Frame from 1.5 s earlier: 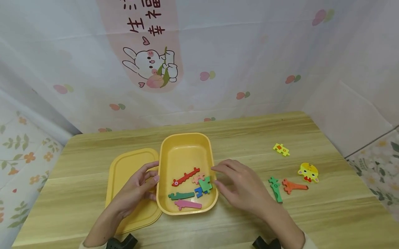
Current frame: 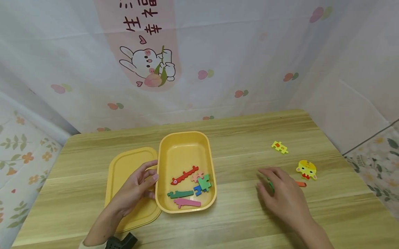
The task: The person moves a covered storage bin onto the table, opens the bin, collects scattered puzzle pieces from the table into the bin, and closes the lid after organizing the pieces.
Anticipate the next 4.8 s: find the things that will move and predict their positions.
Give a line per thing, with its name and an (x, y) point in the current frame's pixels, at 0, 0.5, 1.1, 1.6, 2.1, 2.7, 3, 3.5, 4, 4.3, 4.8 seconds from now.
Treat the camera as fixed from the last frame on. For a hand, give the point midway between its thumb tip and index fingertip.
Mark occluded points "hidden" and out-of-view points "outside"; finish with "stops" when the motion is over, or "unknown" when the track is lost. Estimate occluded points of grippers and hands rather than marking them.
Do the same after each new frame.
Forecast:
long light green puzzle piece: (271, 185) (273, 188) (275, 185) (273, 183) (273, 182) (271, 178) (265, 171) (257, 165) (252, 161) (246, 154) (239, 157)
right hand: (261, 179) (266, 182) (273, 182) (272, 180) (272, 178) (270, 175) (265, 169) (257, 166) (254, 162) (248, 155) (241, 153)

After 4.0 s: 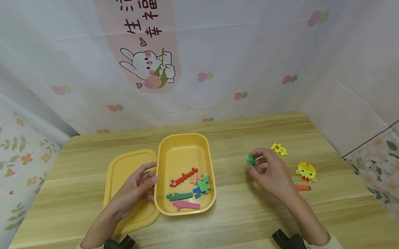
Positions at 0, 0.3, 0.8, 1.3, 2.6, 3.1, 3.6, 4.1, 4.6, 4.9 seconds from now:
long light green puzzle piece: (252, 162) (246, 155) (238, 158) (233, 159) (209, 165) (204, 167) (201, 176) (197, 183) (191, 186) (187, 190)
right hand: (253, 164) (247, 156) (240, 154) (236, 153) (212, 157) (206, 162) (197, 175) (194, 185) (197, 178) (203, 176)

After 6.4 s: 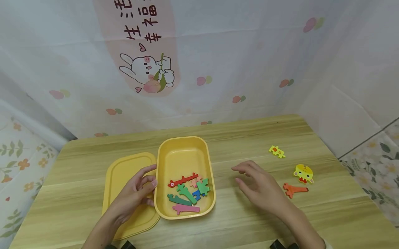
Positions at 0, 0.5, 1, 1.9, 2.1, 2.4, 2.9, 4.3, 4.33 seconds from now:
right hand: (236, 177) (248, 180) (258, 182) (276, 190) (279, 191) (282, 191) (288, 190) stops

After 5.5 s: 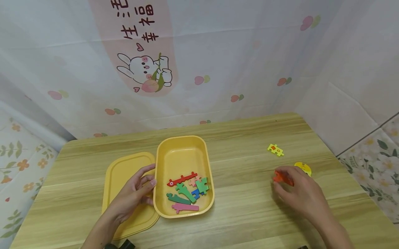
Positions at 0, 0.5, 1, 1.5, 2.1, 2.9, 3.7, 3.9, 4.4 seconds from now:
long orange puzzle piece: (282, 178) (279, 175) (274, 172) (270, 164) (263, 158) (253, 158) (237, 161) (237, 161) (227, 160)
right hand: (278, 179) (274, 174) (271, 171) (268, 163) (263, 158) (254, 157) (239, 159) (238, 158) (229, 156)

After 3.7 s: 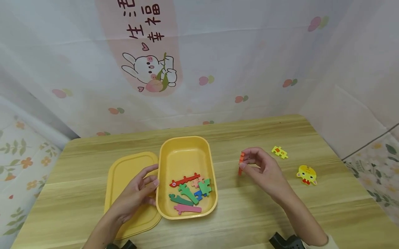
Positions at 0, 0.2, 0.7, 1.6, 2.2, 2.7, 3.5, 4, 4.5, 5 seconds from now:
long orange puzzle piece: (241, 163) (241, 163) (231, 162) (223, 162) (215, 166) (209, 172) (203, 180) (200, 184) (199, 185) (190, 188)
right hand: (243, 160) (243, 160) (233, 158) (225, 160) (217, 163) (210, 168) (200, 182) (196, 189) (197, 189) (200, 185)

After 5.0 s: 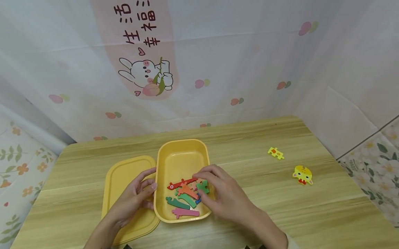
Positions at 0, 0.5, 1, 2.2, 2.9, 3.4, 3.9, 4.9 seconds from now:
right hand: (197, 187) (210, 176) (226, 170) (268, 172) (283, 171) (289, 170) (292, 172) (298, 169)

